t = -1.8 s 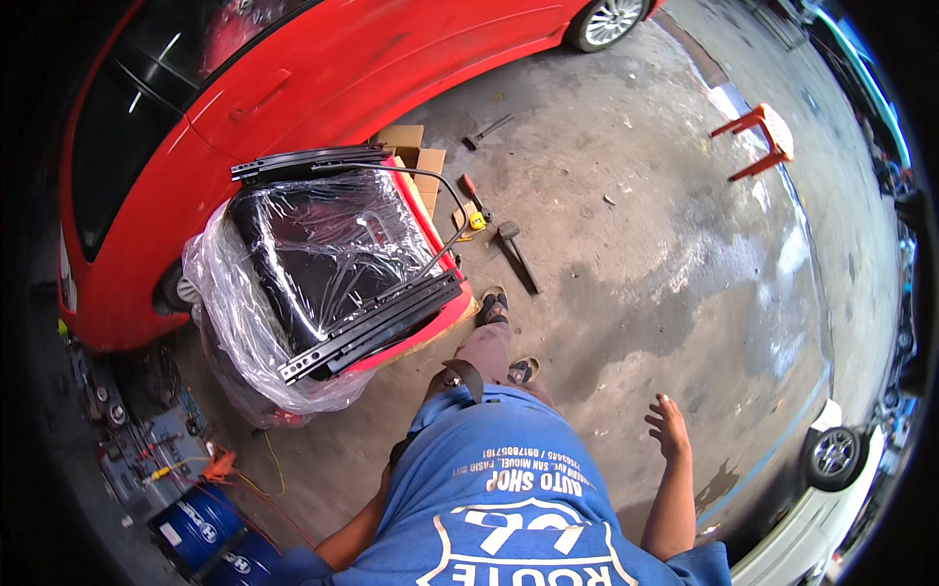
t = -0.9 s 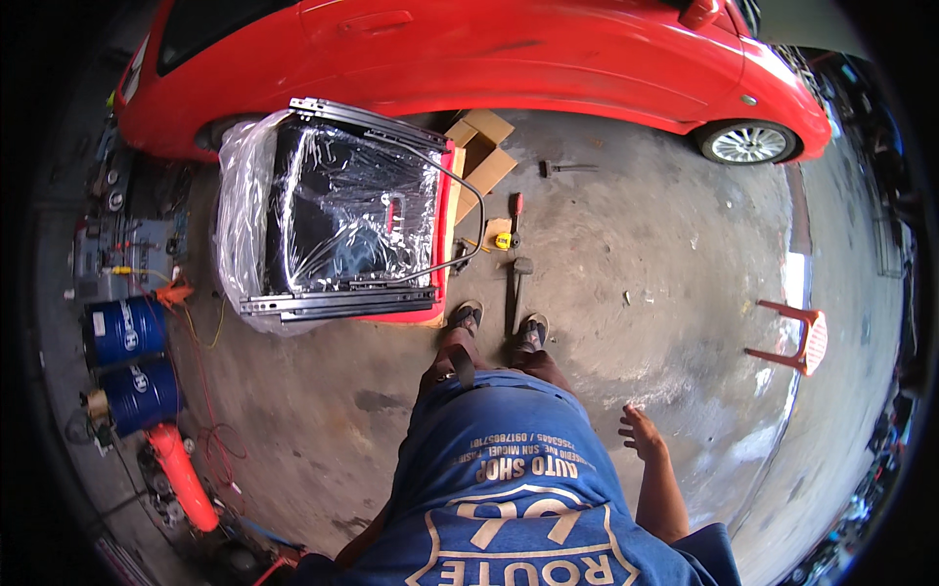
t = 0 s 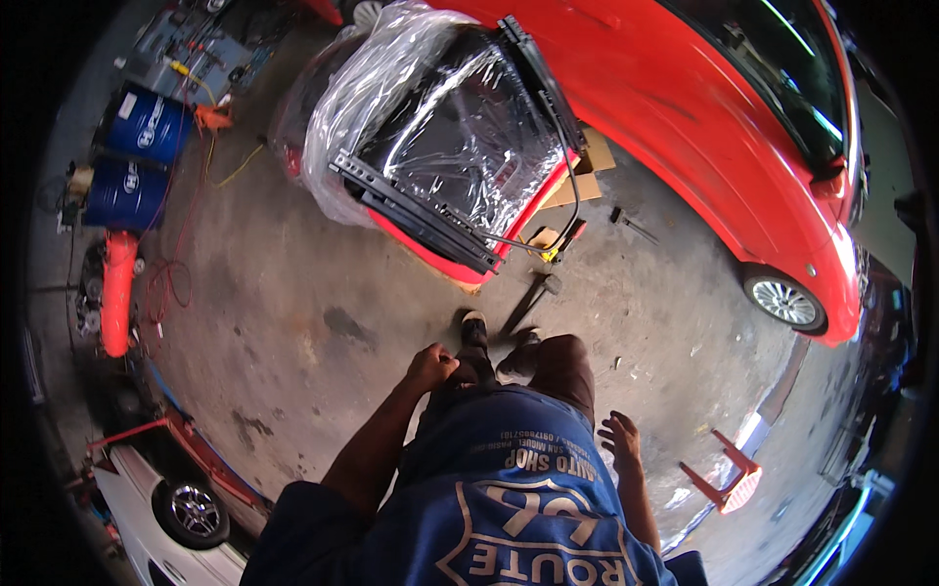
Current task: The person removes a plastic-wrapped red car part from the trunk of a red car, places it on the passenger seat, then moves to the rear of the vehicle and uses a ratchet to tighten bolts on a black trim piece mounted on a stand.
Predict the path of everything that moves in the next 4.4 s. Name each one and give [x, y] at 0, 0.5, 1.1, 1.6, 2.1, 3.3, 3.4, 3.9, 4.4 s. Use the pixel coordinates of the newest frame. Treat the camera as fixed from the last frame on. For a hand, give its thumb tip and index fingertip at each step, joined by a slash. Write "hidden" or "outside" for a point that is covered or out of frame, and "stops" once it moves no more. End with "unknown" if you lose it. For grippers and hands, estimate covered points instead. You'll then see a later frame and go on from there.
red-handled ratchet wrench: [568, 242] [568, 242] [568, 242] [568, 242] [579, 235] [534, 295] [510, 302] [474, 292] [475, 284]
left hand: [454, 362]/[445, 356] [492, 397]/[482, 400] [526, 431]/[532, 435] [501, 312]/[502, 314] [495, 349]/[483, 347] [545, 296]/[528, 289] [526, 305]/[514, 299] [457, 278]/[462, 279] [463, 272]/[457, 275]
right hand: [613, 417]/[611, 413] [605, 352]/[601, 344] [622, 373]/[625, 374] [586, 254]/[590, 248] [559, 253]/[561, 243] [549, 290]/[541, 282] [537, 285]/[527, 279] [463, 249]/[450, 222] [465, 245]/[455, 227]

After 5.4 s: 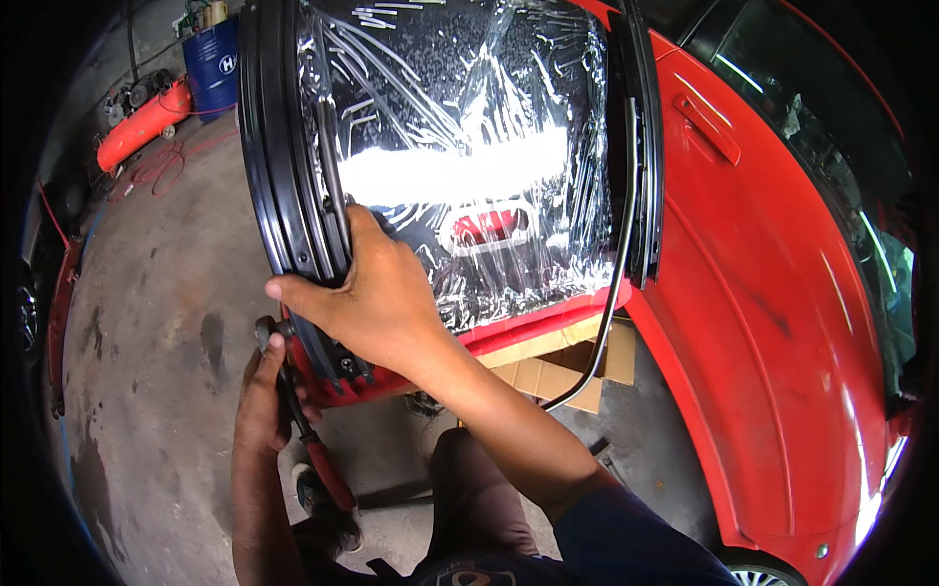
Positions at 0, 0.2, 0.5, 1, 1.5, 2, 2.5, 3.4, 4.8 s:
red-handled ratchet wrench: [301, 419] [301, 425] [274, 434] [315, 416] [317, 394] [320, 402] [328, 411] [313, 421] [324, 411]
left hand: [271, 331]/[295, 349] [278, 331]/[287, 344] [273, 320]/[285, 347] [284, 320]/[285, 314] [296, 325]/[276, 306] [296, 323]/[278, 306] [301, 312]/[280, 310] [259, 357]/[278, 307] [300, 330]/[279, 320]
right hand: [287, 282]/[340, 229] [293, 285]/[351, 242] [292, 291]/[354, 244] [273, 283]/[315, 239] [299, 259]/[337, 218] [297, 259]/[339, 228] [295, 268]/[336, 234] [302, 278]/[349, 240] [302, 276]/[338, 245]

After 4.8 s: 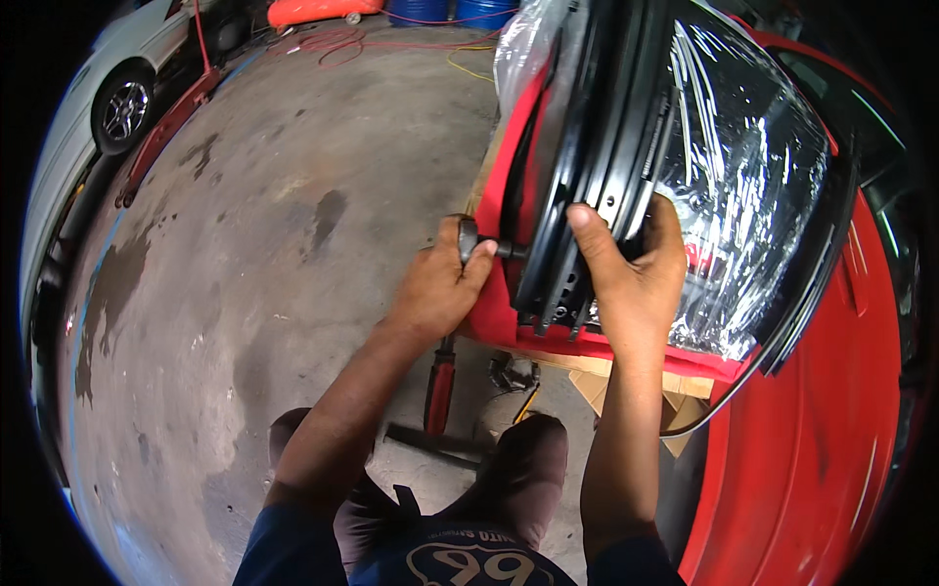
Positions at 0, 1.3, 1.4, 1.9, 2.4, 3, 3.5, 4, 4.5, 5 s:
red-handled ratchet wrench: [449, 331] [453, 336] [453, 334] [447, 323] [454, 313] [452, 316] [451, 315] [459, 313] [451, 326] [448, 295]
left hand: [487, 246]/[460, 226] [499, 220]/[478, 234] [496, 222]/[479, 231] [472, 280]/[445, 218] [477, 269]/[449, 208] [477, 280]/[446, 213] [485, 259]/[447, 217] [501, 256]/[494, 241] [510, 256]/[494, 249] [500, 237]/[492, 239]
right hand: [576, 204]/[609, 198] [465, 348]/[430, 378] [473, 349]/[426, 370] [653, 321]/[689, 275] [585, 210]/[600, 201] [571, 205]/[581, 196] [564, 202]/[570, 199] [574, 211]/[602, 201] [563, 222]/[601, 209] [558, 221]/[586, 205]

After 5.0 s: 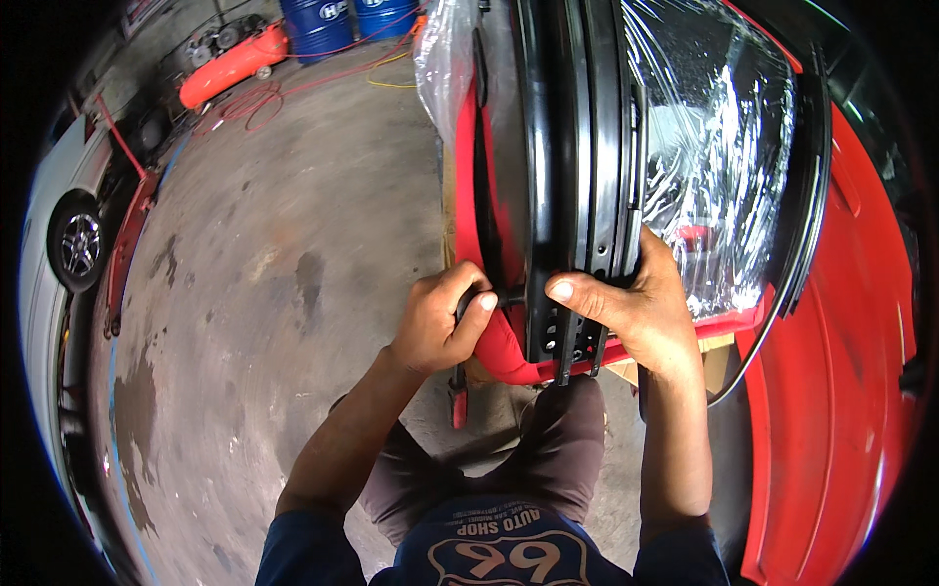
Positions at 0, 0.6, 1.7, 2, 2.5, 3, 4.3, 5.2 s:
red-handled ratchet wrench: [461, 366] [469, 383] [463, 398] [462, 391] [469, 389] [474, 393] [453, 392] [464, 384]
left hand: [491, 291]/[483, 292] [481, 269]/[476, 290] [471, 269]/[478, 291] [481, 267]/[485, 280] [483, 264]/[481, 285] [476, 259]/[477, 287] [466, 259]/[471, 277] [471, 259]/[473, 274]
right hand: [549, 282]/[571, 242] [546, 277]/[569, 225] [558, 271]/[567, 224] [556, 267]/[568, 225] [559, 265]/[571, 229] [556, 265]/[569, 229] [548, 274]/[562, 234] [556, 270]/[566, 228]

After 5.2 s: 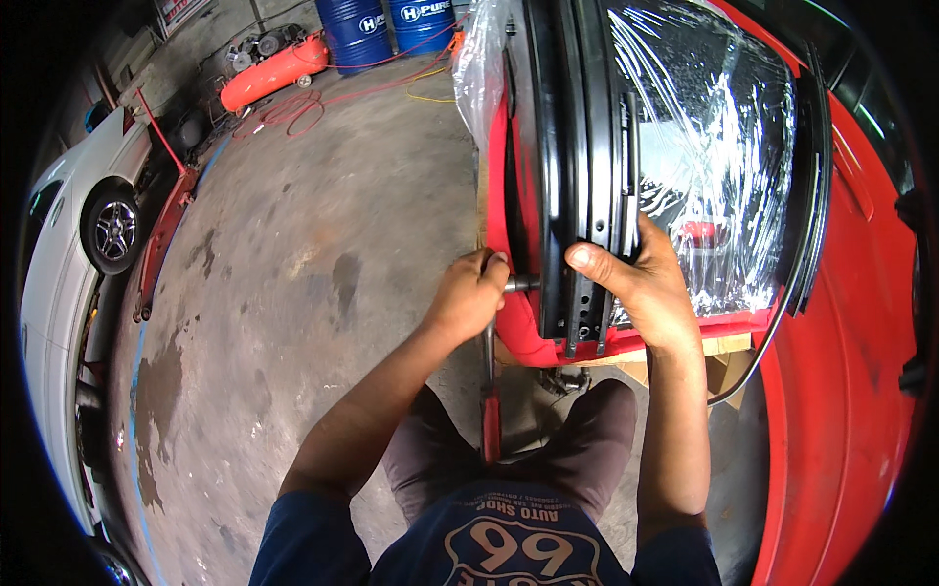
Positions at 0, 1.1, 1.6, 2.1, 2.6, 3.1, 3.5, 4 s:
red-handled ratchet wrench: [489, 366] [494, 378] [469, 375] [487, 347] [487, 350] [494, 365] [490, 364] [499, 367]
left hand: [500, 252]/[502, 267] [506, 249]/[512, 279] [477, 244]/[488, 276] [516, 262]/[503, 272] [513, 255]/[505, 273] [508, 254]/[506, 278] [511, 247]/[512, 267] [484, 299]/[508, 264]
right hand: [569, 249]/[581, 217] [571, 254]/[586, 219] [578, 252]/[592, 217] [581, 249]/[596, 218] [586, 248]/[591, 223] [599, 254]/[658, 212] [476, 415]/[500, 380] [482, 383]/[485, 389]

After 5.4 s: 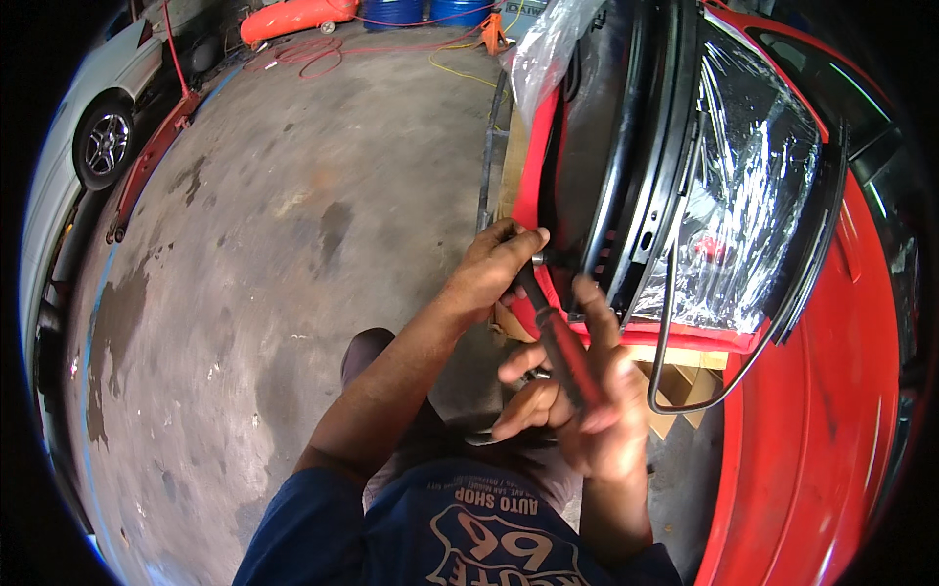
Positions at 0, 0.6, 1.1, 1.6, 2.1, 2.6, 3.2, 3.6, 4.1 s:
red-handled ratchet wrench: [547, 315] [503, 331] [503, 348] [518, 321] [500, 343] [512, 284] [513, 307] [514, 344] [513, 235]
left hand: [540, 226]/[539, 247] [543, 244]/[540, 240] [530, 223]/[526, 250] [531, 189]/[538, 255] [522, 243]/[510, 257] [528, 209]/[542, 227] [521, 222]/[527, 244] [526, 231]/[526, 248] [516, 207]/[526, 229]
right hand: [643, 341]/[575, 289] [477, 409]/[482, 372] [483, 467]/[505, 384] [513, 415]/[542, 359] [473, 440]/[480, 407] [490, 307]/[540, 289] [505, 382]/[538, 332] [501, 464]/[517, 430] [572, 230]/[597, 212]

